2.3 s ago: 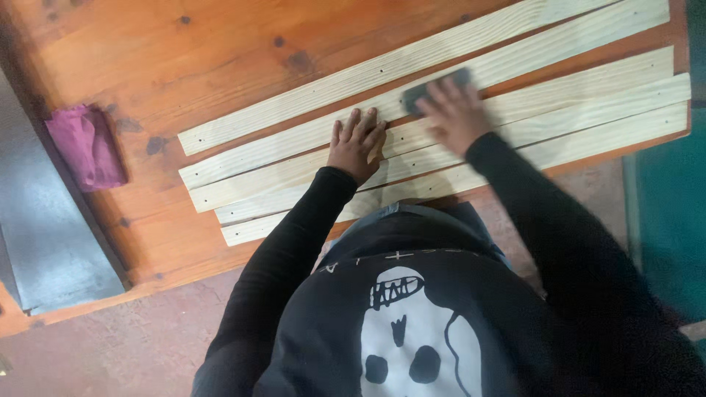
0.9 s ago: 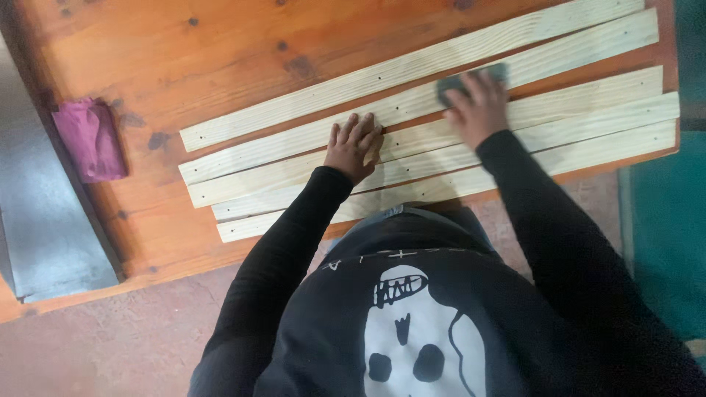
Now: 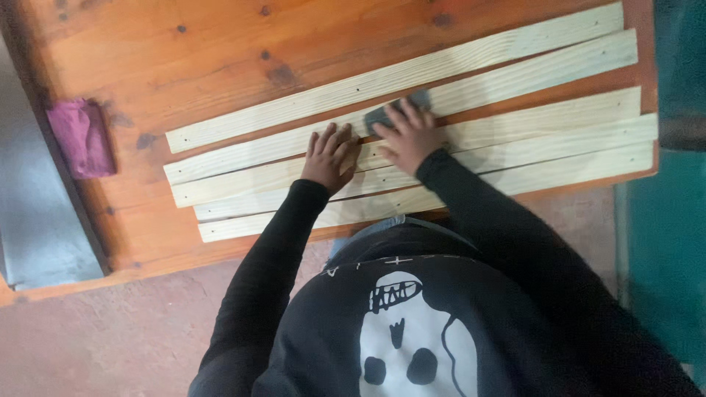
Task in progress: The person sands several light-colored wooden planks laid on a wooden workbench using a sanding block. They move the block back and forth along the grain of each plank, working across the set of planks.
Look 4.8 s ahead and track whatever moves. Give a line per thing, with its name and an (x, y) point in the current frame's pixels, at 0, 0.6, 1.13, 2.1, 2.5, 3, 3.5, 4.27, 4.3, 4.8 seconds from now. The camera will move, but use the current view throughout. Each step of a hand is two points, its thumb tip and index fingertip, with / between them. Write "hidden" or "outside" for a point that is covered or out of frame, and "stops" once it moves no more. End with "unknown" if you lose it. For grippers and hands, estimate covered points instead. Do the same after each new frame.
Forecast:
dark grey sanding block: (397, 112) (483, 96) (551, 71) (593, 64) (433, 113) (444, 102) (508, 91) (414, 109) (413, 111) (551, 78)
left hand: (352, 169)/(358, 137) (373, 160)/(365, 126) (372, 158)/(367, 126) (366, 163)/(366, 129) (357, 165)/(367, 133) (356, 166)/(369, 131) (354, 160)/(370, 128) (354, 159)/(363, 129) (354, 159)/(363, 130) (385, 150)/(395, 111)
right hand: (380, 149)/(376, 127) (470, 130)/(460, 106) (533, 106)/(519, 86) (566, 99)/(564, 73) (420, 155)/(412, 126) (420, 135)/(420, 112) (470, 112)/(480, 90) (400, 147)/(395, 118) (393, 150)/(387, 120) (531, 112)/(520, 84)

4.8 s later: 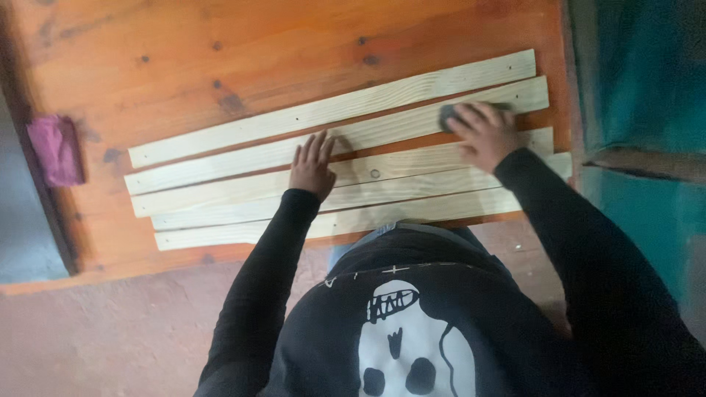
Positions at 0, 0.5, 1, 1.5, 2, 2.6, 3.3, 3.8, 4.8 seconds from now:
dark grey sanding block: (475, 116) (472, 105) (418, 124) (469, 119) (513, 107) (505, 109) (487, 116) (532, 113) (469, 117)
left hand: (326, 174)/(334, 139) (382, 169)/(379, 130) (373, 171)/(379, 135) (368, 179)/(379, 143) (357, 174)/(377, 144) (356, 172)/(378, 143) (370, 177)/(377, 144) (401, 180)/(400, 145) (399, 169)/(397, 144)
right hand: (459, 146)/(449, 120) (458, 139)/(448, 113) (401, 162)/(395, 133) (444, 146)/(445, 127) (482, 133)/(486, 107) (475, 134)/(479, 109) (464, 151)/(461, 121) (507, 145)/(511, 115) (476, 136)/(465, 121)

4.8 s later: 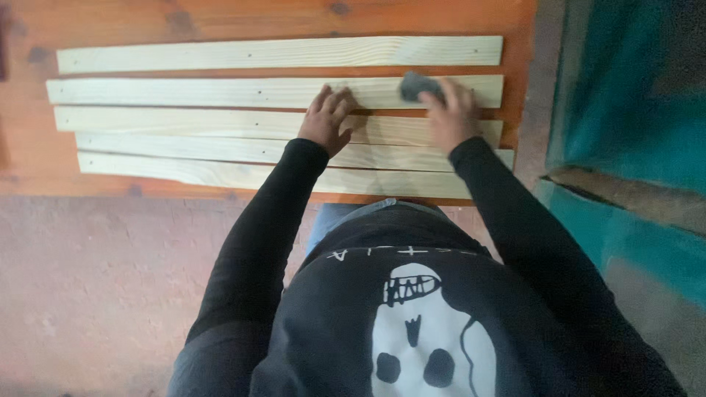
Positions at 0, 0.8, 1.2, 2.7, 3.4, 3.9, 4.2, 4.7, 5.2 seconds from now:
dark grey sanding block: (428, 89) (384, 127) (277, 136) (98, 121) (124, 112) (97, 115) (107, 113) (106, 111) (78, 110)
left hand: (350, 131)/(351, 102) (293, 191)/(285, 174) (239, 213)/(235, 200) (97, 157)/(87, 142) (77, 130)/(54, 100) (50, 123)/(34, 95) (57, 127)/(35, 91) (51, 124)/(32, 93) (52, 123)/(36, 91)
right hand: (431, 111)/(423, 92) (391, 136)/(382, 117) (288, 146)/(272, 132) (130, 159)/(95, 133) (127, 142)/(115, 115) (90, 143)/(87, 117) (100, 140)/(98, 113) (97, 137)/(93, 112) (63, 138)/(68, 112)

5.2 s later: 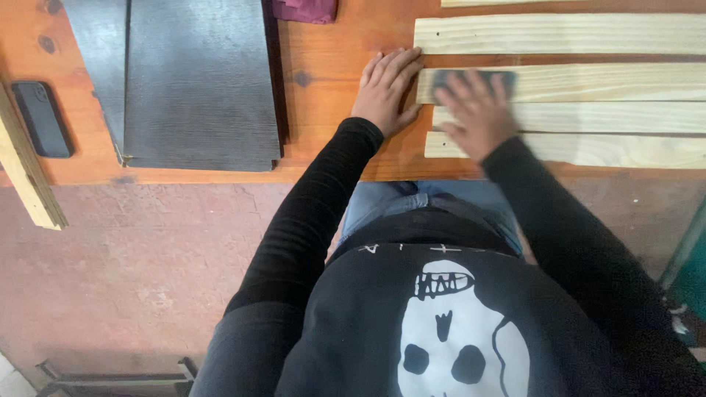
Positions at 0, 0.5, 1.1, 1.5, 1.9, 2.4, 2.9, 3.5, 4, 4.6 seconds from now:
dark grey sanding block: (473, 86) (450, 86) (460, 85) (552, 87) (501, 86) (468, 86) (569, 92) (571, 87) (496, 92) (473, 91)
right hand: (439, 125)/(437, 89) (421, 126)/(418, 94) (431, 128)/(429, 90) (506, 128)/(518, 86) (469, 127)/(461, 90) (434, 133)/(432, 93) (524, 134)/(532, 93) (532, 117)/(537, 86) (458, 132)/(460, 89) (435, 134)/(435, 92)

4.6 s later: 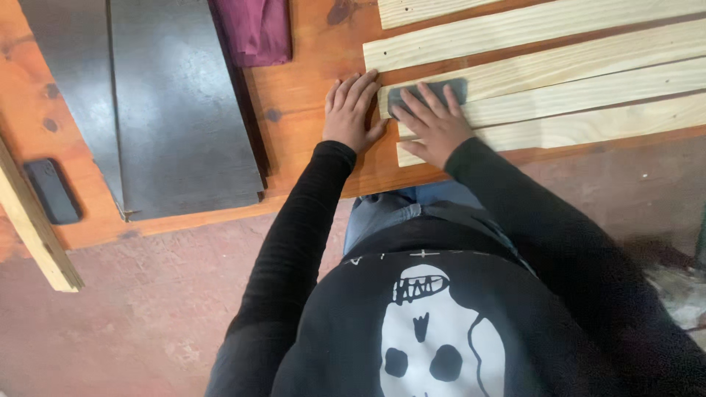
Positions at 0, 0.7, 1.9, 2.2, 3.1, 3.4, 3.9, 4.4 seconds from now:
dark grey sanding block: (427, 98) (432, 89) (606, 60) (605, 57) (633, 60) (499, 91) (653, 66) (484, 99)
left hand: (387, 119)/(379, 82) (383, 119)/(378, 80) (379, 125)/(378, 90) (397, 125)/(397, 87) (399, 113)/(400, 82) (406, 110)/(403, 82) (398, 119)/(401, 86) (437, 130)/(435, 88)
right hand: (401, 144)/(393, 105) (400, 140)/(397, 96) (562, 110)/(565, 64) (574, 108)/(563, 65) (604, 111)/(590, 73) (485, 143)/(463, 108) (616, 109)/(611, 68) (447, 138)/(445, 97)

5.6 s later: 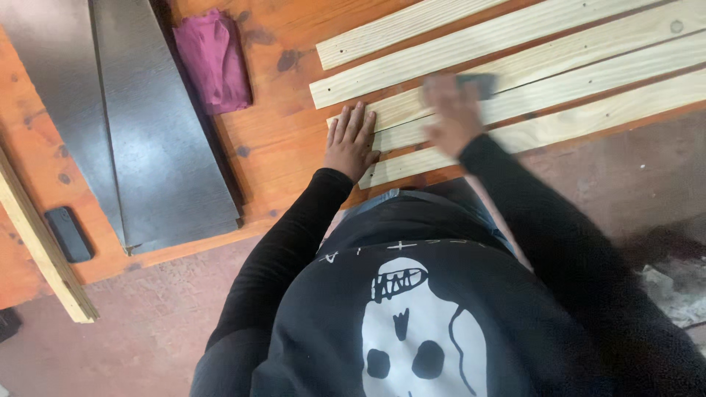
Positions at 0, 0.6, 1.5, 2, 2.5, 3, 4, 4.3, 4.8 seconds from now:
dark grey sanding block: (459, 89) (504, 73) (495, 81) (633, 31) (515, 71) (548, 68) (462, 98) (556, 74) (511, 77)
left hand: (378, 153)/(373, 113) (375, 155)/(372, 113) (433, 143)/(421, 104) (426, 138)/(419, 101) (419, 140)/(418, 101) (410, 151)/(420, 105) (421, 154)/(416, 107) stops
right hand: (427, 127)/(422, 87) (464, 110)/(463, 72) (472, 138)/(457, 96) (598, 77)/(588, 37) (500, 126)/(477, 89) (517, 119)/(509, 79) (432, 140)/(427, 96) (518, 127)/(517, 73) (483, 126)/(471, 91)

